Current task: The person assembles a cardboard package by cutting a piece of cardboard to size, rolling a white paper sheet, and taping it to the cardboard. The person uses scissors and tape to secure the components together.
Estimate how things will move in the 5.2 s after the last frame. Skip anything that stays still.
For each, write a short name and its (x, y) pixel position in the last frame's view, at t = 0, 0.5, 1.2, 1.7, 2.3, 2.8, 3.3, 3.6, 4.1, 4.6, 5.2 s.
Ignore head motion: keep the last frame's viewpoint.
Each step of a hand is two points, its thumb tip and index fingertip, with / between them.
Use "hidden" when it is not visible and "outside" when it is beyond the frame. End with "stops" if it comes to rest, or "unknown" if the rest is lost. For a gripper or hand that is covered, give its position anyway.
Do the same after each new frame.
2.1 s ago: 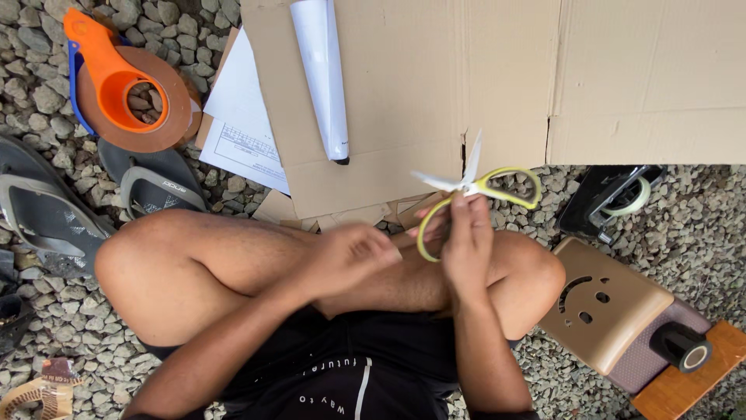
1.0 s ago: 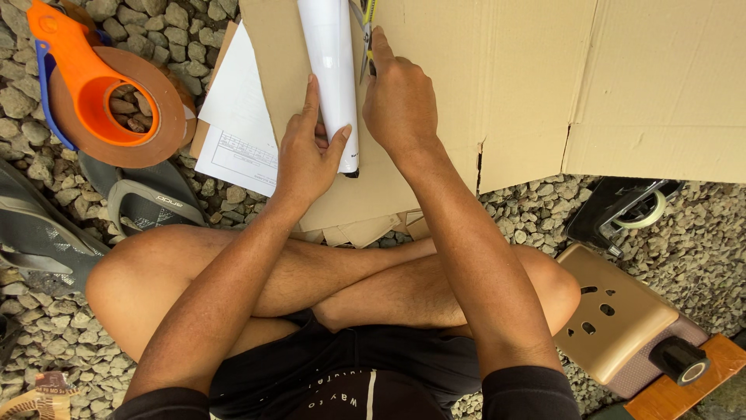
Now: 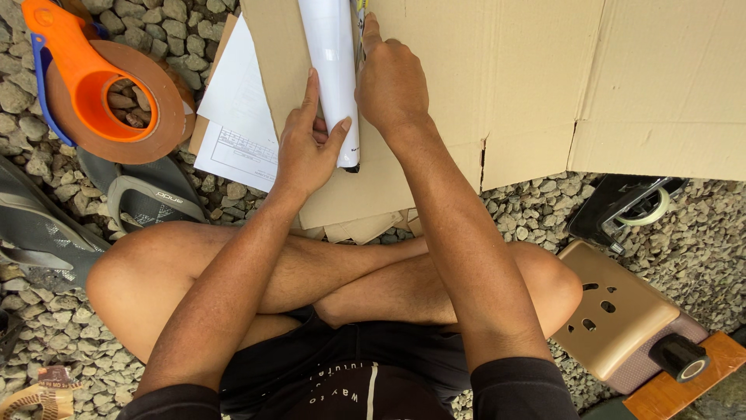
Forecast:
yellow-handled scissors: (361, 21) (364, 22) (364, 59) (371, 112) (376, 172) (376, 179) (377, 192) (379, 206) (383, 225) outside outside
rolled white paper: (333, 75) (334, 75) (333, 76) (336, 82) (339, 94) (339, 96) (340, 95) (340, 96) (339, 84) (334, 76) (334, 75)
right hand: (372, 67)/(376, 12) (371, 64)/(379, 16) (373, 104)/(379, 61) (376, 158)/(383, 115) (383, 214)/(389, 174) (378, 221)/(389, 184) (378, 234)/(390, 195) (388, 246)/(393, 209) (395, 261)/(395, 227) (400, 22)/outside outside

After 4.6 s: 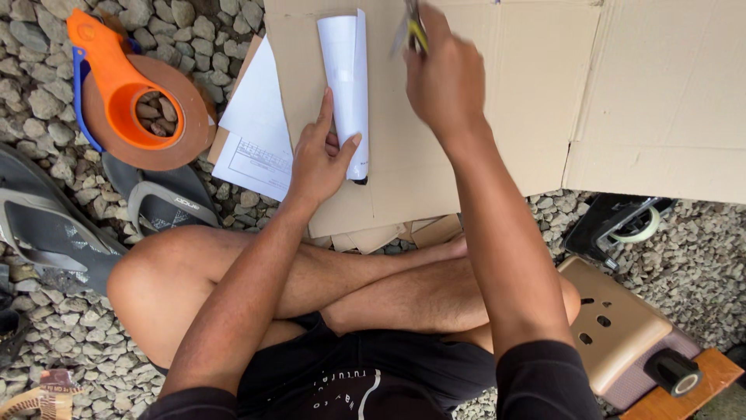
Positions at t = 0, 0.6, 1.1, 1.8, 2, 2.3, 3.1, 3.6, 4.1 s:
yellow-handled scissors: (414, 23) (392, 5) outside (379, 13) (381, 25) (381, 37) (422, 109) (353, 97) (337, 47)
left hand: (356, 141)/(324, 90) (356, 144)/(326, 95) (356, 143)/(327, 96) (357, 141)/(327, 92) (355, 140)/(325, 92) (355, 141)/(324, 93) (364, 137)/(330, 88) (315, 122)/(305, 79) (305, 115)/(308, 75)
right hand: (410, 50)/(421, 7) outside (391, 1)/outside (401, 52)/(394, 9) (399, 64)/(396, 20) (397, 81)/(395, 39) (414, 154)/(431, 121) (355, 145)/(362, 102) (341, 92)/(347, 57)

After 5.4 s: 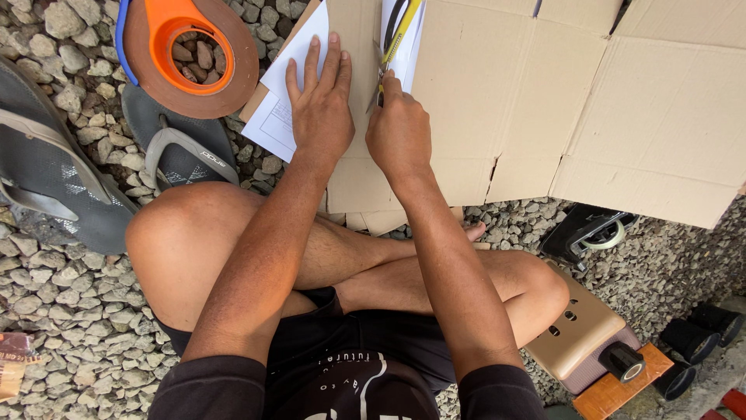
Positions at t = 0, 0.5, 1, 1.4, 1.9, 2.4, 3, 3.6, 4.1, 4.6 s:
yellow-handled scissors: (384, 70) (381, 107) (378, 142) (375, 170) (374, 190) (375, 208) (378, 210) (381, 235) (467, 49) outside
left hand: (334, 97)/(343, 55) (328, 99)/(343, 54) (334, 96)/(340, 54) (359, 112)/(341, 56) (361, 114)/(339, 59) (361, 113)/(341, 61) (362, 114)/(341, 60) (362, 112)/(342, 52) (354, 68)/(346, 27) (357, 64)/(355, 22)
right hand: (385, 108)/(392, 75) (380, 146)/(389, 111) (376, 180)/(385, 148) (375, 207)/(383, 176) (376, 226)/(383, 197) (379, 243)/(382, 214) (384, 246)/(385, 221) (387, 264)/(387, 239) (460, 99)/(477, 55) outside

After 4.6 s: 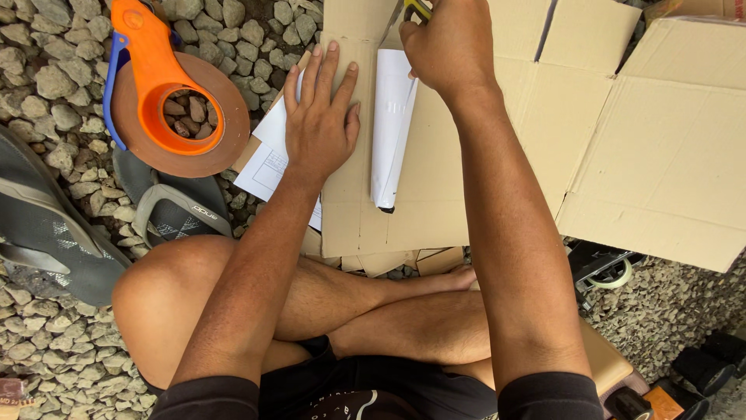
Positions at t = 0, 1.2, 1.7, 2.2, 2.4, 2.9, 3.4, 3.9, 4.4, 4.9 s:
yellow-handled scissors: (411, 7) (397, 34) (393, 46) (392, 64) (424, 49) (543, 156) (544, 164) stops
rolled white paper: (390, 128) (390, 128) (390, 128) (390, 128) (390, 128) (396, 131) (457, 151) (549, 142) (588, 122) (588, 122)
large flattened cardboard sheet: (527, 134) (527, 134) (527, 134) (527, 134) (527, 134) (527, 134) (527, 134) (527, 134) (522, 146) (511, 146)
left hand: (354, 107)/(351, 67) (358, 102)/(356, 65) (359, 102)/(358, 64) (359, 101)/(357, 62) (358, 100)/(357, 61) (414, 172)/(361, 108) (433, 189)/(403, 137) (368, 146)/(340, 105) (345, 114)/(325, 106) (357, 117)/(340, 97)
right hand: (415, 31)/(415, 3) (409, 54)/(408, 27) (410, 83)/(403, 58) (398, 101)/(401, 70) (423, 102)/(449, 61) (525, 169)/(520, 166) (523, 160)/(540, 156) (504, 142)/(517, 141) (437, 120)/(453, 87) (398, 120)/(405, 86)

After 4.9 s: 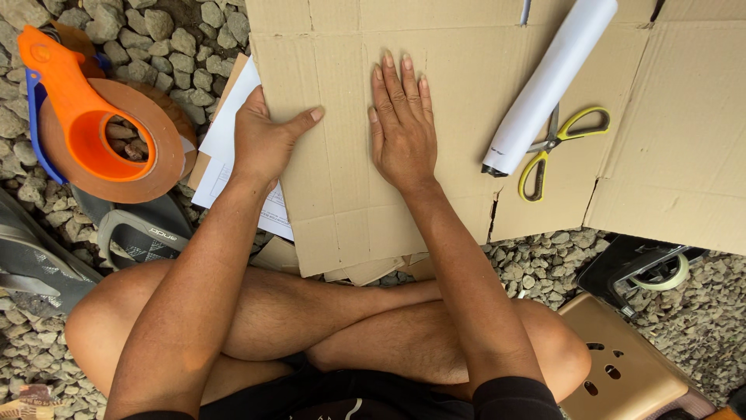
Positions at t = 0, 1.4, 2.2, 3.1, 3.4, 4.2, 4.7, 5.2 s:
rolled white paper: (549, 86) (549, 86) (549, 86) (548, 114) (534, 98) (361, 155) (363, 150) (357, 146)
large flattened cardboard sheet: (519, 123) (521, 125) (529, 125) (548, 127) (542, 126) stops
left hand: (320, 110)/(301, 90) (311, 125)/(299, 100) (293, 108)/(314, 89) (306, 123)/(343, 114) (277, 119)/(331, 110) (295, 127)/(315, 113) (332, 132)/(311, 98) (354, 143)/(305, 97)
right hand: (375, 107)/(373, 67) (343, 144)/(335, 106) (346, 146)/(349, 102) (450, 122)/(531, 94) (450, 124)/(500, 110) (344, 177)/(379, 144) (344, 183)/(369, 143) (342, 186)/(367, 144)

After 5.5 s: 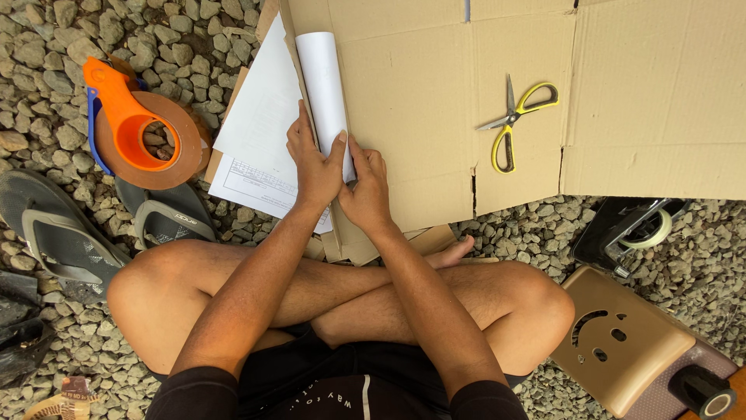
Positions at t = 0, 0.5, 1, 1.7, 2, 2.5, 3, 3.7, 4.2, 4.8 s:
rolled white paper: (326, 105) (332, 103) (333, 102) (330, 102) (332, 103) (331, 103) (329, 100) (332, 101) (337, 93) (332, 109)
right hand: (337, 177)/(353, 138) (342, 175)/(355, 136) (346, 176)/(354, 135) (342, 179)/(352, 135) (367, 165)/(382, 143) (355, 169)/(366, 151) (433, 149)/(449, 151) (337, 177)/(364, 144) (343, 163)/(357, 128) (339, 175)/(357, 137)

